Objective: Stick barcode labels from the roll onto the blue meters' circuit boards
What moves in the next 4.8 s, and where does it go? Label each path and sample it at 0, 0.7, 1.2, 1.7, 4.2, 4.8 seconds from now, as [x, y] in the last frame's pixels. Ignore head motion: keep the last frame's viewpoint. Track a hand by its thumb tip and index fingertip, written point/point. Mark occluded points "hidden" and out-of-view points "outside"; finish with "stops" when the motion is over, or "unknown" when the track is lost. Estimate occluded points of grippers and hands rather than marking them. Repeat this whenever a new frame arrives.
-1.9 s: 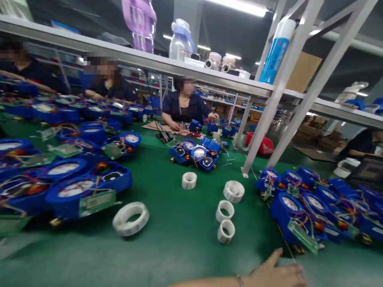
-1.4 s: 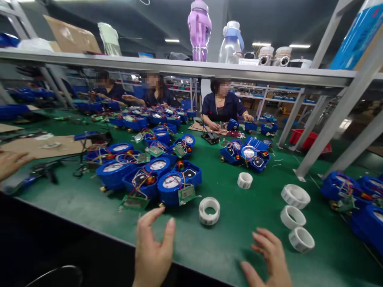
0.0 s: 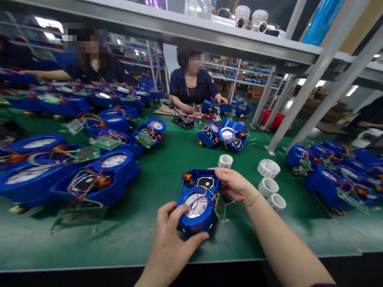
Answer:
blue water meter: [198, 203] [204, 199] [204, 198] [226, 192] [209, 196] [209, 196]
green circuit board: [221, 207] [222, 202] [221, 205] [247, 196] [248, 171] [230, 162]
left hand: [203, 230]/[188, 211] [210, 221]/[189, 206] [215, 223]/[195, 209] [238, 218]/[223, 202] [241, 179]/[239, 162] [220, 159]/[215, 160]
right hand: [211, 168]/[205, 173] [242, 192]/[234, 175] [254, 188]/[245, 176] [270, 202]/[271, 196] [257, 161]/[257, 163] [246, 159]/[249, 153]

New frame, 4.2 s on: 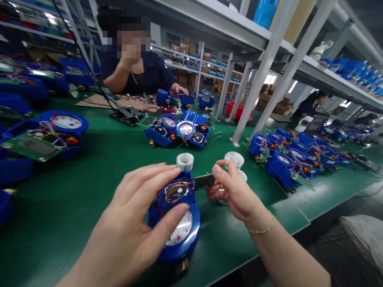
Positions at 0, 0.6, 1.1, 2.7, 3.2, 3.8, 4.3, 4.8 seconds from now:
green circuit board: [203, 182] [175, 174] [173, 187] [168, 198] [171, 193] [174, 187] stops
white barcode label roll: [185, 162] [185, 162] [185, 162] [185, 162] [185, 162] [185, 162] [195, 171] [200, 188]
left hand: [188, 200]/[185, 174] [159, 172]/[155, 174] [162, 174]/[160, 179] [161, 182]/[159, 186] unknown
right hand: [212, 166]/[217, 166] [196, 167]/[202, 158] [189, 188]/[202, 178] [185, 204]/[194, 186] [242, 195]/[239, 186] [220, 191]/[215, 185] [201, 176]/[202, 178] [205, 197]/[206, 201]

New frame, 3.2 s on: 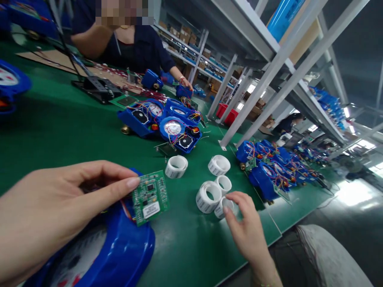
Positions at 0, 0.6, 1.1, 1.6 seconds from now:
green circuit board: [144, 202] [149, 194] stops
white barcode label roll: [176, 167] [176, 167] [178, 174] [185, 199]
right hand: [228, 207]/[226, 197] [205, 201]/[200, 192] [185, 181]/[185, 183] [189, 210]/[189, 215]

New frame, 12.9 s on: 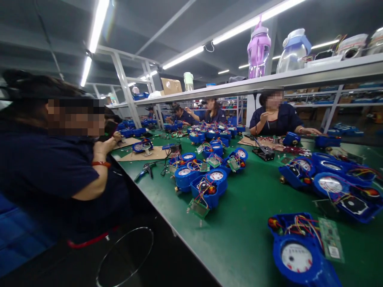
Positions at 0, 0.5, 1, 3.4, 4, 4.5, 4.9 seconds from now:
green circuit board: [330, 238] [330, 238] [330, 238] [330, 238] [330, 238] [314, 222] [324, 231]
white barcode label roll: hidden hidden outside [259, 214] [295, 210] stops
barcode label sticker: hidden hidden hidden outside [380, 215] outside outside

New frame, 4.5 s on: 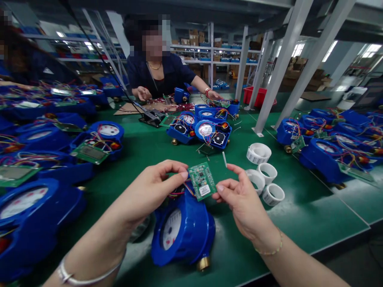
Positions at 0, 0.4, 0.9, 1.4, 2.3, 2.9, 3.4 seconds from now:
barcode label sticker: [225, 159] [225, 162] [211, 205] [208, 202] [207, 202] [206, 202] [210, 201]
left hand: [193, 172]/[191, 175] [188, 174]/[185, 187] [187, 173]/[184, 180] stops
right hand: [215, 185]/[227, 168] [226, 185]/[232, 170] [215, 200]/[219, 203] [211, 197]/[217, 196] [211, 197]/[217, 197] [210, 196]/[217, 196] [214, 197]/[220, 197]

